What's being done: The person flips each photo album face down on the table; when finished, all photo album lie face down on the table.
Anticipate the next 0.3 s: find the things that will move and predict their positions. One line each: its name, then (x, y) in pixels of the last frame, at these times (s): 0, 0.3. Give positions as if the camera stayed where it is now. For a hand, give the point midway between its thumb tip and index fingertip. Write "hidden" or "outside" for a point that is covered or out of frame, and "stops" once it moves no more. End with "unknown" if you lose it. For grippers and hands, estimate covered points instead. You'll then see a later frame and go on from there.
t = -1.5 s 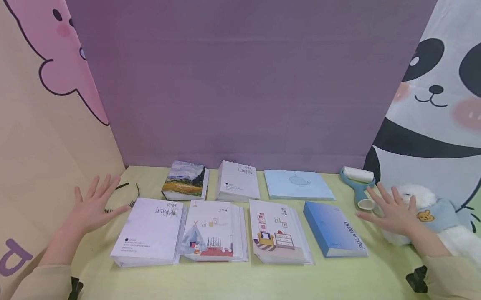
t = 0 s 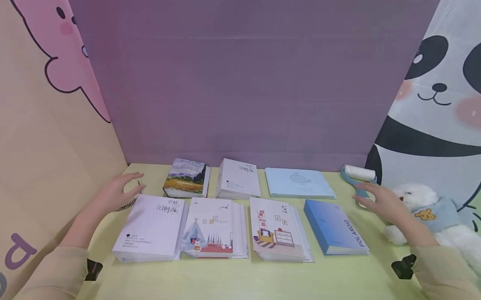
left hand: (158, 180) (173, 172)

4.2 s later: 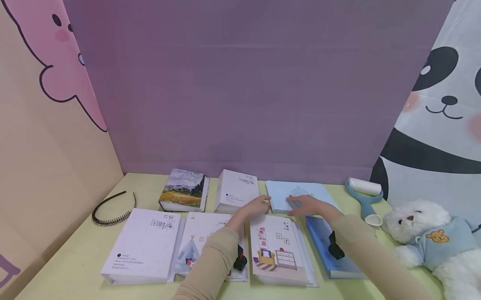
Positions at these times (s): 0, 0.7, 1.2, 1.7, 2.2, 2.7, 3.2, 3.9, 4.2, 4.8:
light blue whale photo album: (299, 196) (299, 196) (301, 196) (297, 196) (295, 195) (296, 194) (294, 190) (292, 179) (292, 171) (295, 178)
left hand: (279, 199) (279, 193) (279, 193) (281, 194) (281, 194) (284, 189) (291, 189) (292, 190) (294, 191) (290, 197)
right hand: (292, 205) (294, 203) (294, 198) (291, 196) (287, 192) (288, 184) (289, 171) (304, 153) (311, 151) (325, 158)

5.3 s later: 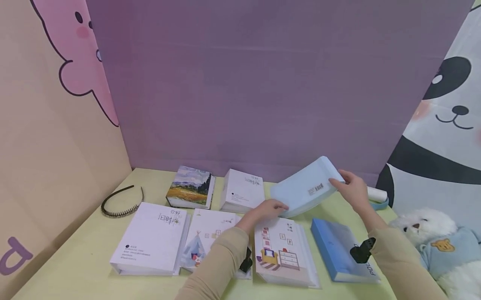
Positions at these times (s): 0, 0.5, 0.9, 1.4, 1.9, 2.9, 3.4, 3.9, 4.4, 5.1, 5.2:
light blue whale photo album: (307, 187) (308, 197) (307, 200) stops
left hand: (294, 206) (294, 209) (293, 210) (293, 209) (293, 210) (292, 201) (279, 186) (249, 181) (235, 190) (235, 197) (235, 198)
right hand: (340, 173) (345, 191) (346, 201) (342, 211) (340, 211) (337, 201) (315, 182) (281, 182) (259, 189) (252, 195) (252, 196)

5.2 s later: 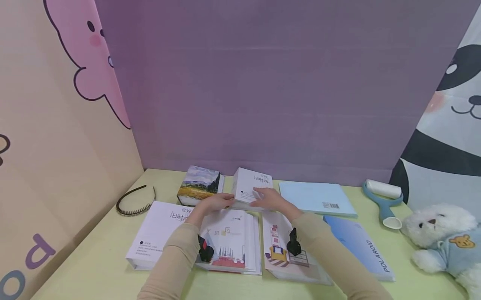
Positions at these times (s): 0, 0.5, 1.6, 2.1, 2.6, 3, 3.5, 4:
small white photo album: (253, 187) (252, 188) (252, 188) (251, 183) (248, 179) (244, 179) (243, 176) (251, 177)
left hand: (244, 196) (244, 197) (243, 195) (243, 185) (243, 179) (239, 176) (242, 175) (251, 181)
right hand: (261, 194) (261, 198) (262, 196) (261, 188) (259, 182) (255, 178) (257, 175) (267, 172)

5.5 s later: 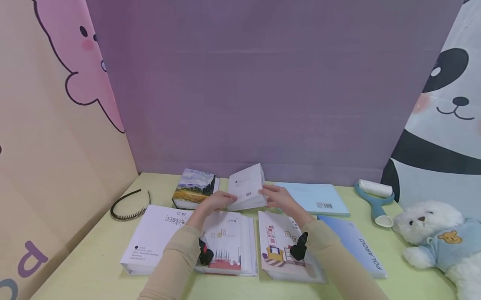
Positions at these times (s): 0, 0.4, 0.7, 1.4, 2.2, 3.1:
right hand: (269, 186) (271, 192) (271, 194) (273, 193) (272, 192) (237, 182)

